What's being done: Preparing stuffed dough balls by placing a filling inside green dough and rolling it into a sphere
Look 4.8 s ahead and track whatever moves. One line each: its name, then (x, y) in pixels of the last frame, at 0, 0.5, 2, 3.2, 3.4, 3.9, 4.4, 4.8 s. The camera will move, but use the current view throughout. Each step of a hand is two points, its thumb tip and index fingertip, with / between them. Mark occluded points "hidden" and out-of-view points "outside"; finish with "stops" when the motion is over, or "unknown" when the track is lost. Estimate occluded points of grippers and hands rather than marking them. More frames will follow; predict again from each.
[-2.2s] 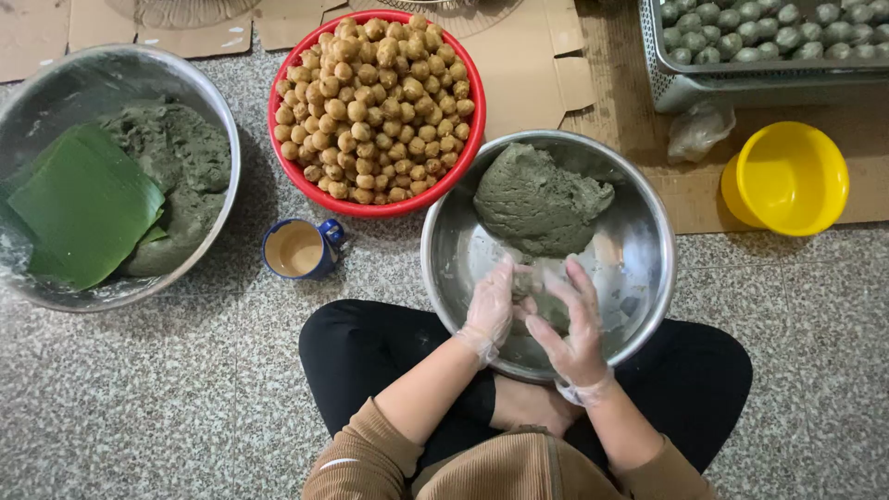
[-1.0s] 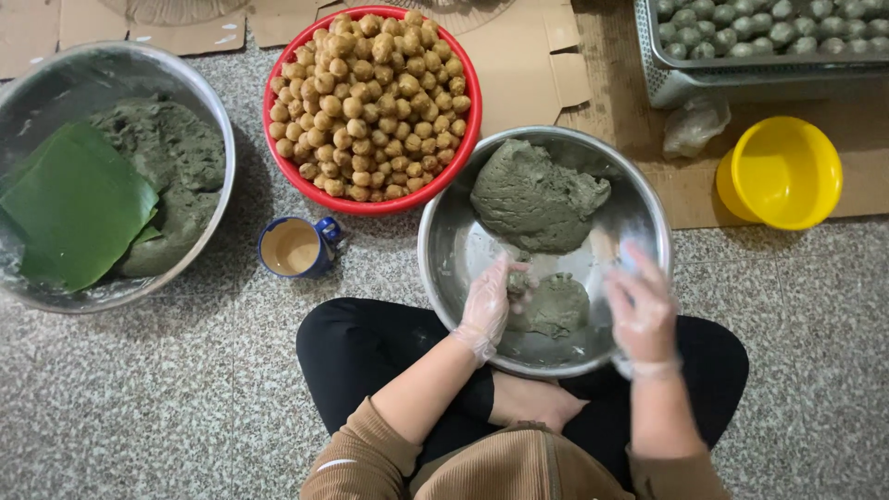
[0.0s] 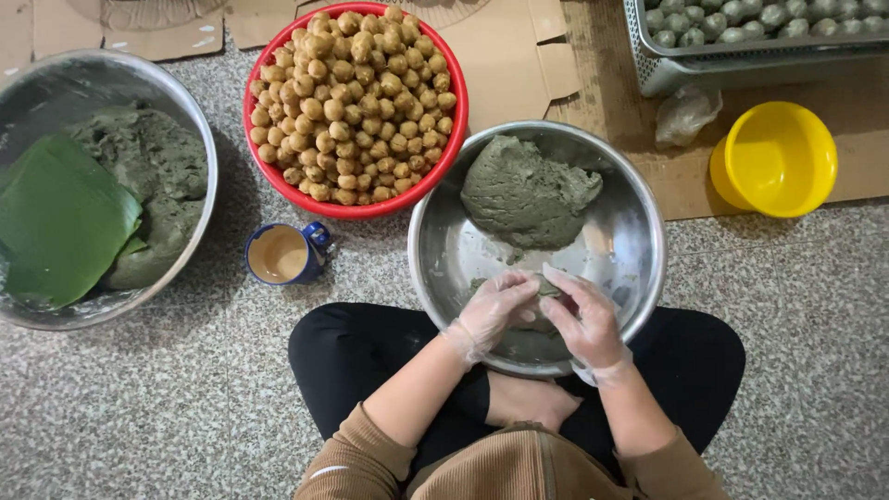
green dough ball: (546, 286) (543, 295) hidden (535, 264) (536, 248) (547, 256) (566, 257) (562, 251)
left hand: (537, 282)/(537, 279) (533, 276)/(539, 285) (508, 289)/(525, 239) (444, 233)/(458, 232) (447, 243)/(466, 242) (440, 251)/(450, 252) (465, 247)/(473, 250) (468, 249)/(478, 250)
right hand: (531, 305)/(543, 277) (528, 309)/(545, 286) (471, 294)/(514, 221) (532, 236)/(521, 256) (535, 245)/(524, 231) (554, 226)/(531, 256) (561, 227)/(557, 254) (561, 225)/(549, 240)

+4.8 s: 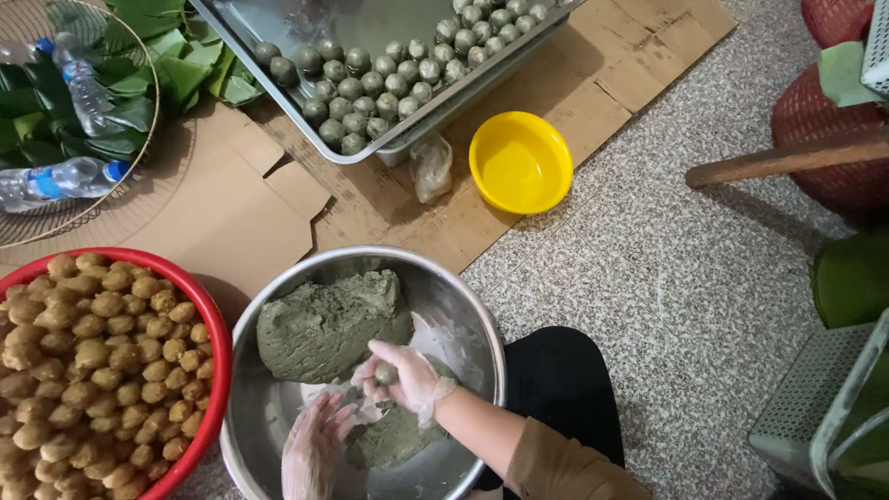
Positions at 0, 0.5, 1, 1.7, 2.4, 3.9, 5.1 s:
green dough ball: (386, 372) (383, 373) (381, 374) (379, 378) (410, 342) (320, 78) hidden
left hand: (312, 410)/(326, 397) (315, 412)/(328, 399) (318, 414)/(330, 400) (319, 418)/(331, 405) (325, 411)/(337, 398) (334, 404)/(344, 393) (299, 410)/(314, 406)
right hand: (371, 348)/(368, 372) (370, 349)/(370, 376) (370, 361)/(370, 369) (366, 356)/(364, 382) (413, 308)/(406, 332) (313, 65)/(316, 48) (385, 433)/(405, 382)

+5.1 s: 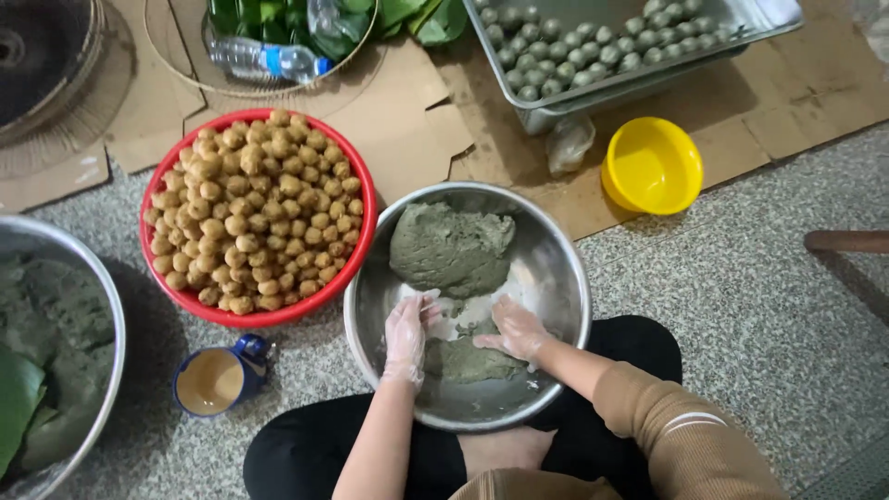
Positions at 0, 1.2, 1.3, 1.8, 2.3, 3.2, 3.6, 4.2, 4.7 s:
left hand: (416, 294)/(426, 298) (494, 333)/(489, 328) (508, 349)/(493, 337) (488, 326)/(490, 316) (477, 310)/(492, 318) (427, 335)/(487, 310) (449, 361)/(503, 308) (477, 330)/(486, 323) (449, 326)/(479, 321)
right hand: (472, 344)/(497, 314) (473, 358)/(479, 338) (472, 375)/(476, 343) (473, 370)/(479, 344) (500, 308)/(492, 314) (423, 398)/(411, 308) (443, 362)/(447, 275) (477, 319)/(471, 329) (478, 323)/(463, 329)

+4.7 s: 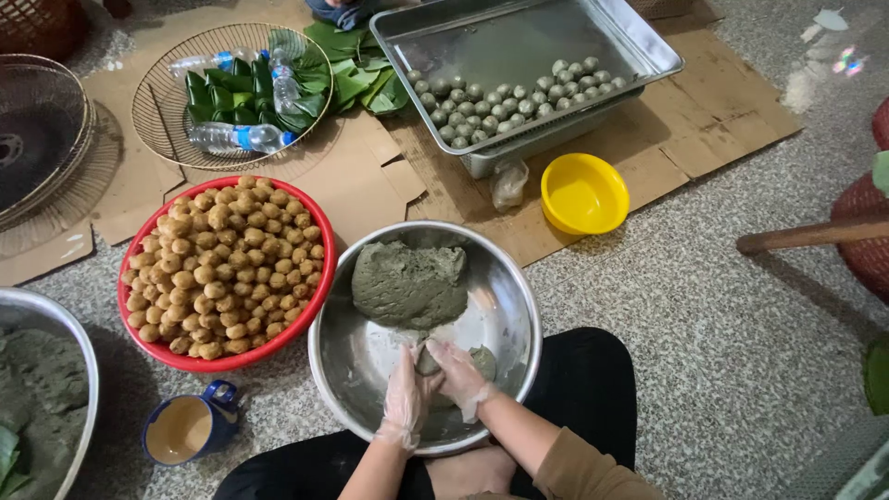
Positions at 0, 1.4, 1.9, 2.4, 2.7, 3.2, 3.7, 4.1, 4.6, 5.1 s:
green dough ball: (428, 361) (430, 378) (435, 352) hidden hidden hidden (428, 339) (409, 346) (425, 360) (422, 370)
yellow filling ball: hidden hidden hidden hidden hidden (327, 249) (340, 279) (408, 345) (429, 365) (425, 367)
left hand: (404, 349)/(435, 344) (409, 338)/(422, 351) (451, 355)/(431, 340) (469, 371)/(467, 373) (467, 363)/(466, 367) (465, 354)/(466, 361) (430, 336)/(435, 336) (421, 361)/(409, 333) (428, 382)/(423, 347) (423, 395)/(424, 345)
right hand: (433, 346)/(422, 354) (422, 352)/(428, 347) (420, 313)/(412, 297) (311, 288)/(299, 251) (314, 284)/(315, 258) (319, 272)/(323, 250) (334, 286)/(336, 267) (409, 356)/(403, 330) (438, 369)/(428, 359) (426, 370)/(414, 348)

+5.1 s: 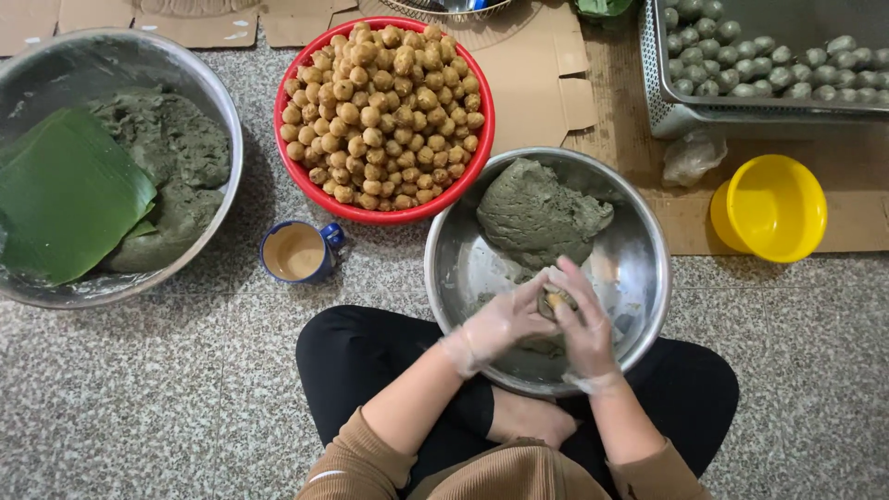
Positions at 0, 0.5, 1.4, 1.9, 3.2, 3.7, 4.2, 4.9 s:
green dough ball: (553, 301) (555, 309) (553, 311) (561, 303) (548, 301) (532, 305) (541, 296) (545, 316)
left hand: (551, 326)/(563, 278) (553, 312)/(559, 290) (545, 291)/(553, 294) (546, 301)/(556, 291) (535, 291)/(543, 287) (530, 276)/(540, 308) (521, 262)/(562, 285) (546, 292)/(546, 311)
right hand: (555, 303)/(552, 276) (542, 324)/(558, 284) (535, 326)/(554, 288) (547, 318)/(560, 297) (557, 314)/(565, 299) (529, 342)/(542, 289) (519, 324)/(547, 283) (544, 323)/(554, 304)

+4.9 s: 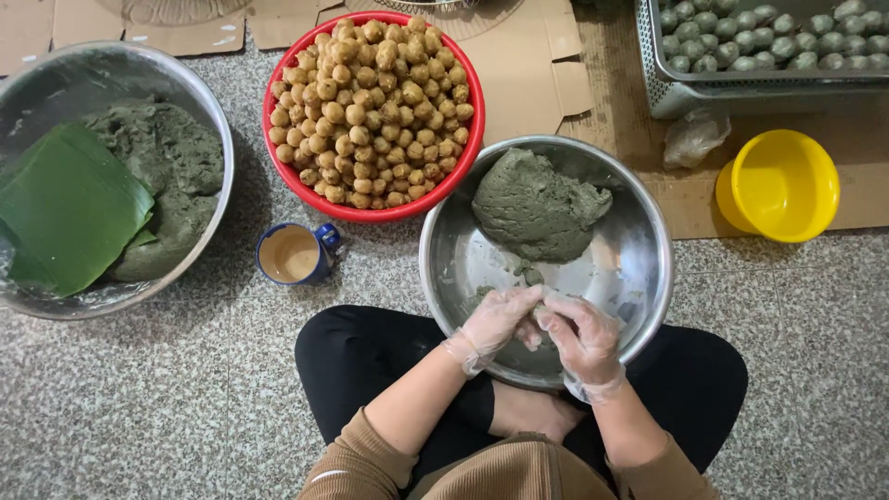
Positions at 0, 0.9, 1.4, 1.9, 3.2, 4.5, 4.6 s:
green dough ball: (539, 311) (542, 316) (528, 293) hidden (532, 285) (536, 254) (539, 271)
left hand: (539, 287)/(541, 306) (536, 289)/(538, 300) (519, 272)/(542, 273) (490, 286)/(522, 270) (488, 259)/(530, 267) (501, 244)/(502, 221) (496, 239)/(494, 219)
right hand: (538, 319)/(547, 299) (535, 319)/(548, 304) (568, 306)/(574, 296) (451, 342)/(467, 261) (552, 258)/(529, 249) (549, 250)/(540, 248) (547, 280)/(543, 275)

